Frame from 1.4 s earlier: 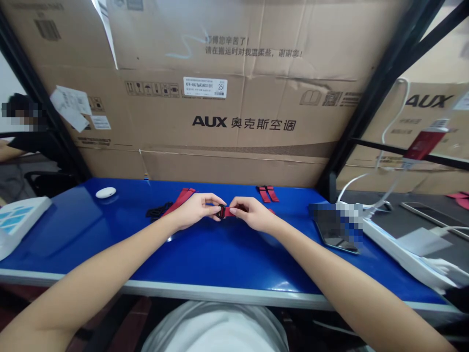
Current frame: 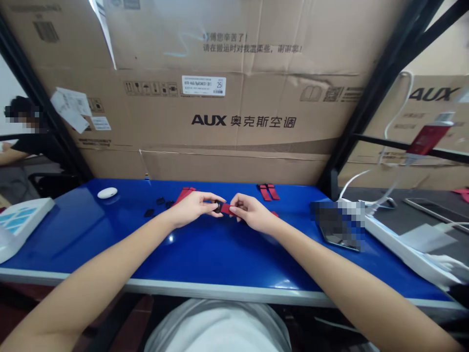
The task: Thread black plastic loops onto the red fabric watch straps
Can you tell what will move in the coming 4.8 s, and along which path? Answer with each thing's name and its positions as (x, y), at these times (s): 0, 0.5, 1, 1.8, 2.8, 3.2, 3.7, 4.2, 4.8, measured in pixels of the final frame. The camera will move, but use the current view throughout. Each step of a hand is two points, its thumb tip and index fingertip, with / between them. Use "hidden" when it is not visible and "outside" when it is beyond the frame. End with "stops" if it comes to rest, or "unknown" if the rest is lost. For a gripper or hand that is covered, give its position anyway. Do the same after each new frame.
red fabric watch strap: (230, 209) (232, 208) (226, 207) (230, 207) (224, 201) (227, 207) stops
left hand: (221, 206)/(225, 201) (222, 206)/(226, 200) (230, 212)/(230, 204) (229, 210)/(232, 208) (211, 201)/(207, 200) (225, 200)/(218, 201) (232, 212)/(232, 207) stops
right hand: (229, 209)/(233, 210) (231, 207)/(235, 208) (226, 206)/(229, 207) (231, 213)/(235, 214) (240, 202)/(241, 201) (230, 207)/(229, 212) (229, 215)/(235, 222) (230, 212)/(231, 215) (228, 211)/(232, 213)

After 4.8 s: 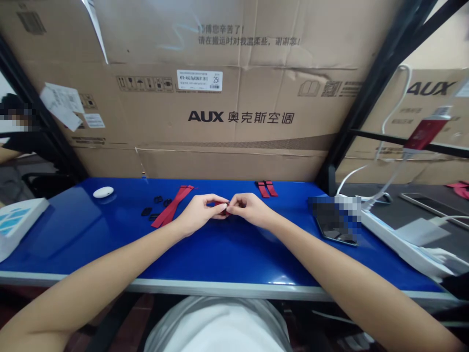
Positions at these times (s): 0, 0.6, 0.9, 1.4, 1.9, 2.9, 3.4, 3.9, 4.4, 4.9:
red fabric watch strap: (225, 207) (224, 203) (225, 200) (228, 201) (228, 202) (222, 203) (221, 201) (221, 201) (221, 201) (236, 194)
black plastic slider loop: hidden (227, 203) (227, 200) (228, 200) (228, 202) (219, 196) (220, 194) (220, 194) (220, 194) (234, 189)
left hand: (230, 206)/(229, 202) (228, 210)/(225, 199) (226, 208)/(225, 196) (222, 208)/(224, 196) (223, 207)/(223, 198) (223, 213)/(227, 212) (220, 214)/(214, 199) (220, 214)/(214, 199) (220, 214)/(214, 199) (175, 208)/(164, 209)
right hand: (227, 208)/(231, 211) (226, 210)/(224, 194) (228, 207)/(227, 195) (228, 208)/(227, 196) stops

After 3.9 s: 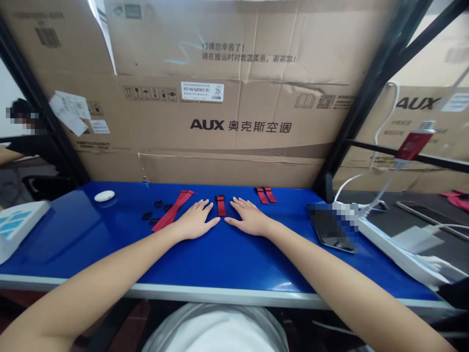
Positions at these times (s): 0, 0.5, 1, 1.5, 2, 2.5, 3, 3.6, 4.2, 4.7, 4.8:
red fabric watch strap: (221, 206) (221, 206) (235, 200) (256, 194) stops
red fabric watch strap: (173, 210) (173, 210) (174, 210) (177, 207) (228, 219) (230, 220) (235, 219) (218, 207) (214, 203) (229, 197) (229, 198)
black plastic slider loop: (221, 199) (221, 199) (234, 195) (256, 191) (256, 191) hidden hidden hidden hidden hidden hidden
thin black plastic loop: (168, 207) (168, 207) (168, 207) (168, 207) (168, 207) (166, 206) (168, 206) (207, 199) (215, 205) hidden hidden
left hand: (220, 219)/(214, 205) (220, 219)/(214, 204) (175, 213)/(165, 213) (178, 212)/(171, 214) (221, 222)/(227, 223) (171, 206)/(166, 203) (174, 208)/(168, 202) (213, 201)/(209, 195) (217, 208)/(213, 199) (162, 195)/(160, 195) (157, 203)/(152, 203)

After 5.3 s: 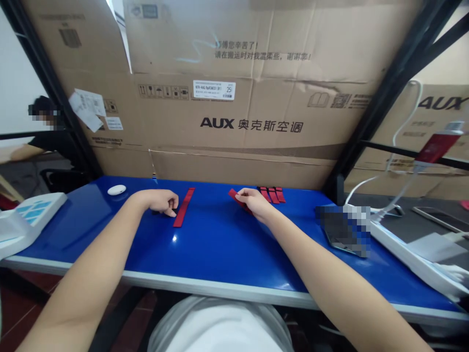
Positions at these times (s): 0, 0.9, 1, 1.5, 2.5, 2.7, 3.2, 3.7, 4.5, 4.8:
red fabric watch strap: (237, 198) (230, 202) (229, 203) (229, 206) (224, 205) (232, 204) (229, 206) (221, 199) stops
black plastic slider loop: (170, 208) (220, 198) (220, 200) (223, 204) (223, 205) (224, 203) (216, 204) (220, 197) (224, 201) (224, 201)
left hand: (175, 217)/(175, 210) (220, 199)/(224, 192) (221, 200)/(224, 194) (226, 207)/(227, 203) (227, 202)/(228, 199) (226, 203)/(226, 197) (211, 202)/(212, 201) (221, 191)/(217, 193) (226, 198)/(226, 194) (229, 201)/(227, 197)
right hand: (235, 196)/(239, 198) (229, 201)/(231, 203) (228, 201)/(230, 203) (227, 197)/(228, 200) (225, 202)/(229, 200) (235, 199)/(234, 194) (243, 213)/(248, 207) (228, 203)/(226, 196) (227, 200)/(228, 204) (226, 201)/(229, 206)

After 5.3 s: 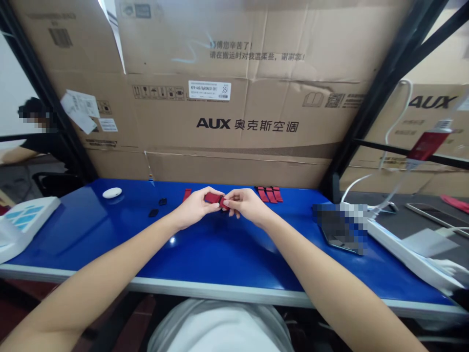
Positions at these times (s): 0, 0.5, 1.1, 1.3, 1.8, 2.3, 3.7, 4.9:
red fabric watch strap: (217, 199) (220, 198) (224, 198) (226, 198) (226, 207) (226, 207) (225, 205) (233, 199)
black plastic slider loop: (221, 201) (221, 197) (225, 198) (222, 198) (232, 206) (224, 200) (224, 199) (231, 195)
left hand: (224, 204)/(224, 195) (223, 202)/(220, 194) (222, 201)/(216, 195) (222, 199)/(216, 196) (219, 207)/(217, 202) (227, 217)/(230, 214) (224, 217)/(217, 204) (222, 216)/(216, 205)
right hand: (222, 203)/(224, 204) (223, 203)/(225, 193) (225, 204)/(222, 196) (225, 205)/(220, 195) (235, 214)/(231, 207) (238, 210)/(239, 198) (228, 218)/(233, 201) (235, 213)/(232, 203)

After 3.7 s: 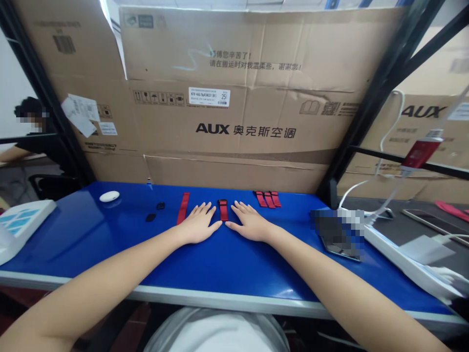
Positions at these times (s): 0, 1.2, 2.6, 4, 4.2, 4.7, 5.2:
red fabric watch strap: (224, 210) (232, 204) (257, 200) stops
red fabric watch strap: (182, 209) (188, 210) (240, 226) (227, 213) (225, 213) (237, 206) (233, 219)
black plastic slider loop: (223, 203) (229, 200) (255, 195) stops
thin black plastic loop: (160, 206) (160, 206) (176, 206) (223, 212) (229, 212) hidden hidden
black plastic slider loop: (150, 218) (150, 218) (150, 218) (150, 218) (150, 218) (152, 213) (204, 214)
left hand: (222, 222)/(216, 208) (221, 221)/(215, 209) (179, 211)/(174, 209) (222, 215)/(221, 208) (226, 222)/(224, 212) (152, 223)/(156, 214) (209, 220)/(207, 215)
right hand: (227, 223)/(231, 206) (233, 219)/(231, 208) (217, 228)/(220, 222) (225, 214)/(225, 210) (222, 217)/(222, 212) (233, 205)/(237, 208) (227, 217)/(229, 220)

